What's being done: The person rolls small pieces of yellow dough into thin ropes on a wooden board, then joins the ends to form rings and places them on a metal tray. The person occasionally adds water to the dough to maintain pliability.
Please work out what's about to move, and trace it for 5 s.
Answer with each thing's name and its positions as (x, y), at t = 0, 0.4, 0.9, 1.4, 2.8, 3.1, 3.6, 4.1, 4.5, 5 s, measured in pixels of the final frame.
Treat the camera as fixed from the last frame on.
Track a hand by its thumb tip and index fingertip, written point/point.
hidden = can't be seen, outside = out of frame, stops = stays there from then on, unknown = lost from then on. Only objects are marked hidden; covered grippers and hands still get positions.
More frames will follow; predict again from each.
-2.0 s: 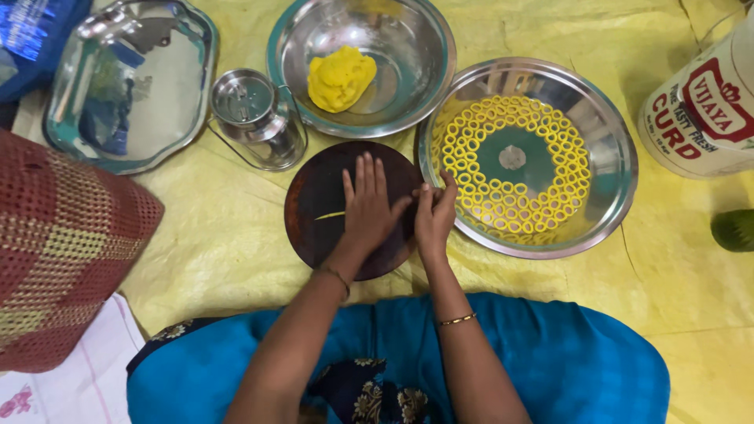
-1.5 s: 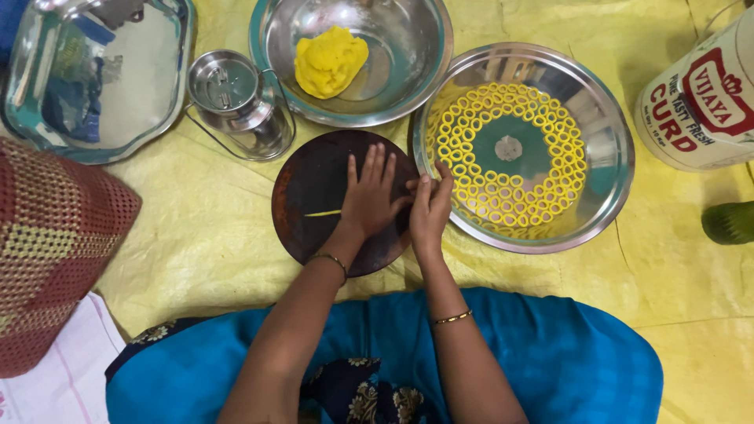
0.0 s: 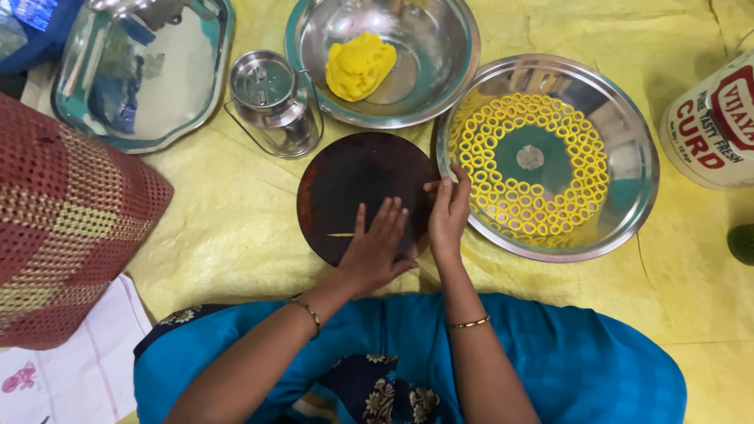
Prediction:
yellow dough rope / ring: (350, 234) (369, 227) (392, 219) (371, 231) (366, 221) (368, 223) (367, 227) (367, 233) (370, 232) (371, 206)
left hand: (414, 262)/(399, 209) (397, 225)/(376, 178) (399, 210)/(383, 163) (378, 244)/(357, 194) (356, 232)/(328, 211) (356, 236)/(335, 214) (356, 245)/(333, 214) (357, 261)/(330, 225) (372, 238)/(355, 194) (374, 182)/(354, 145)
right hand: (447, 178)/(453, 164) (446, 179)/(449, 166) (444, 178)/(441, 167) (442, 180)/(440, 170) (444, 186)/(431, 182) (444, 187)/(431, 184) (443, 187)/(430, 184) stops

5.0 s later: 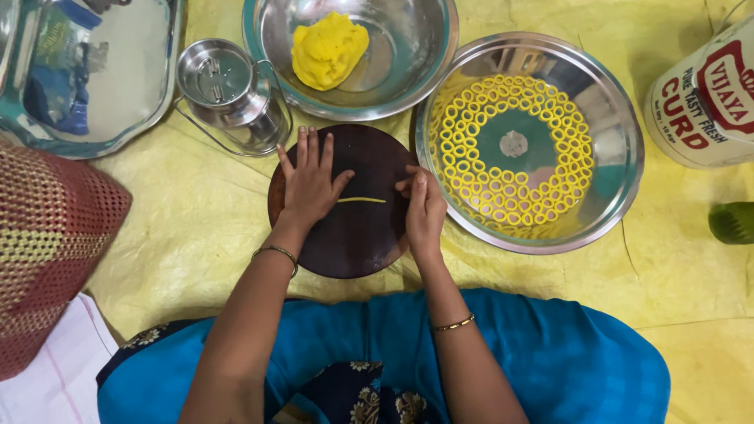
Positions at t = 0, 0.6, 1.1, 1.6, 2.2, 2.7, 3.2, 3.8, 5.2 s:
yellow dough rope / ring: (350, 199) (329, 231) (322, 206) (344, 235) (337, 203) (352, 235) (348, 228) (346, 222) (363, 233)
left hand: (352, 174)/(328, 135) (397, 253)/(379, 198) (397, 186)/(371, 139) (416, 262)/(398, 210) (417, 178)/(398, 134) (423, 307)/(421, 250) (402, 271)/(369, 223) (394, 255)/(360, 208) (352, 239)/(349, 228)
right hand: (421, 174)/(409, 169) (430, 176)/(418, 169) (433, 175)/(424, 164) (436, 177)/(431, 164) (436, 173)/(429, 161) (445, 175)/(438, 161) (441, 175)/(434, 163) (434, 176)/(426, 165) (386, 227)/(386, 219)

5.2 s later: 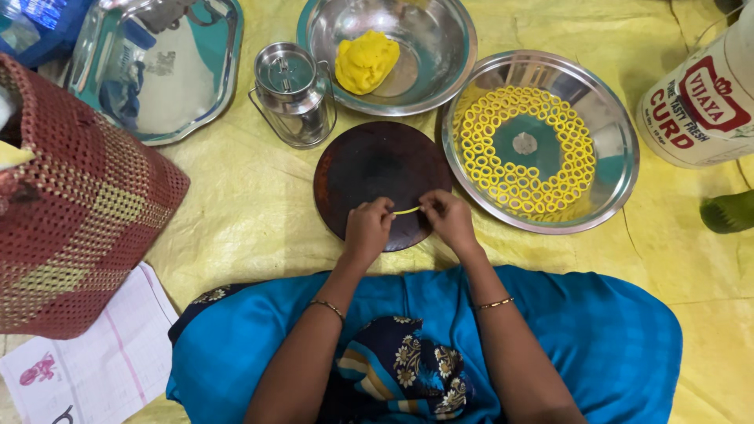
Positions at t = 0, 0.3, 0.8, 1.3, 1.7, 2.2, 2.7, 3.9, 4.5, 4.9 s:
left hand: (394, 217)/(391, 207) (393, 217)/(392, 216) (392, 202)/(395, 205) (399, 206)/(401, 204) (404, 214)/(401, 210) (390, 209)/(394, 210) (393, 211)/(395, 217) (387, 206)/(383, 189) (398, 212)/(394, 208) (395, 212)/(390, 209)
right hand: (423, 207)/(423, 200) (424, 201)/(424, 196) (408, 212)/(408, 197) (405, 209)/(410, 190) (407, 206)/(412, 192) (410, 199)/(408, 192) (398, 218)/(394, 211) (406, 207)/(405, 187) stops

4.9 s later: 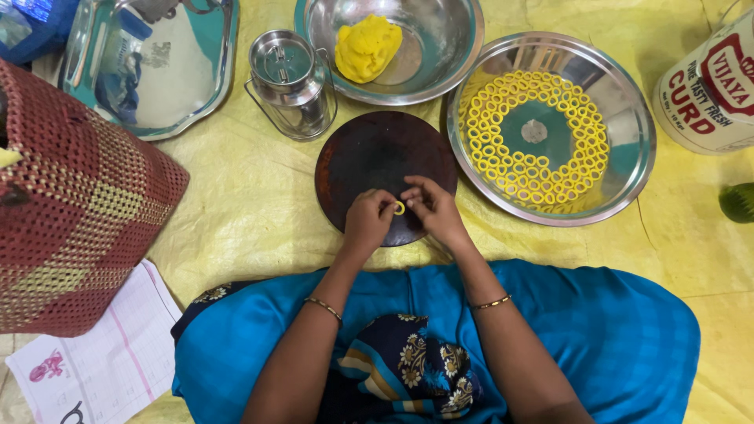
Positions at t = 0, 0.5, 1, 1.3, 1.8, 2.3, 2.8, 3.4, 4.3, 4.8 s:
yellow dough rope / ring: (398, 208) (389, 202) (382, 189) (378, 194) (377, 209) (379, 214) (378, 205) (406, 196) hidden hidden
left hand: (397, 205)/(393, 203) (385, 192)/(386, 199) (374, 192)/(378, 190) (374, 198)/(377, 194) (370, 208)/(373, 209) (371, 211)/(375, 213) (360, 202)/(375, 204) (386, 204)/(393, 208) (380, 199)/(382, 198) (382, 201)/(384, 199)
right hand: (409, 203)/(406, 181) (414, 198)/(411, 183) (411, 197)/(409, 184) (410, 198)/(407, 184) (407, 199)/(404, 186) (403, 199)/(400, 187) (395, 203)/(394, 194) (410, 191)/(406, 189) (566, 155)/(565, 150) (566, 155)/(562, 152)

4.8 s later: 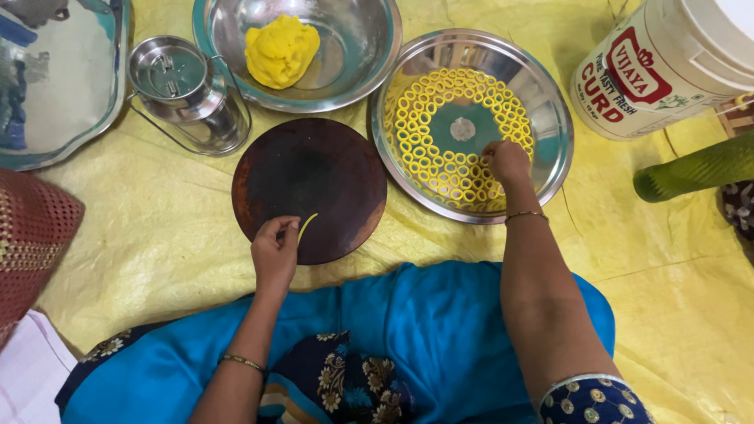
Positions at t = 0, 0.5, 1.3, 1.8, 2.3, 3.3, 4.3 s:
short yellow dough strand / ring: (304, 226) (304, 226) (304, 226) (304, 226) (304, 226) hidden (291, 215)
round steel tray of dough rings: (471, 127) (471, 127) (471, 127) (464, 138) (458, 148) stops
left hand: (293, 223)/(297, 219) (294, 222)/(297, 220) (286, 219)/(285, 213) (275, 220)/(276, 215) (291, 226)/(283, 222) (313, 232)/(308, 227) (277, 214)/(284, 205)
right hand: (487, 157)/(484, 154) (494, 166)/(480, 153) (434, 206)/(437, 202) (411, 197)/(420, 195) (346, 203)/(341, 190) (319, 222)/(312, 213) (308, 223)/(307, 212)

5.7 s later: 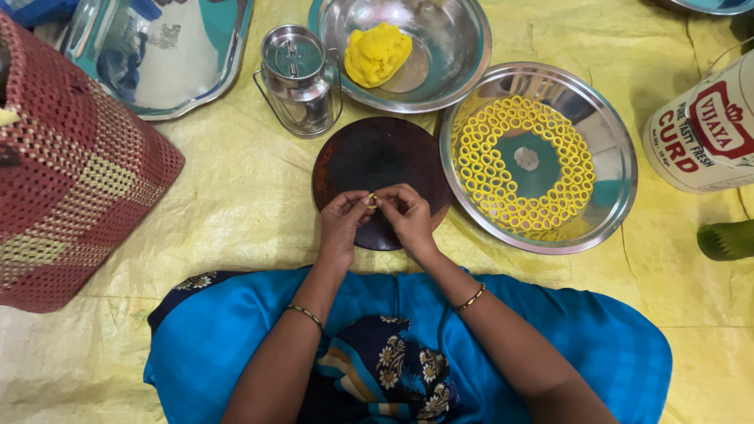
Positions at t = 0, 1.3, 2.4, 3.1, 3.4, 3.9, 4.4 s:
left hand: (368, 198)/(367, 194) (373, 202)/(375, 206) (373, 203)/(374, 211) (366, 194)/(373, 197) stops
right hand: (379, 202)/(377, 196) (377, 207)/(378, 201) (381, 208)/(379, 188) (393, 210)/(394, 202) (390, 208)/(390, 202) (410, 185)/(419, 167) (465, 162)/(485, 145)

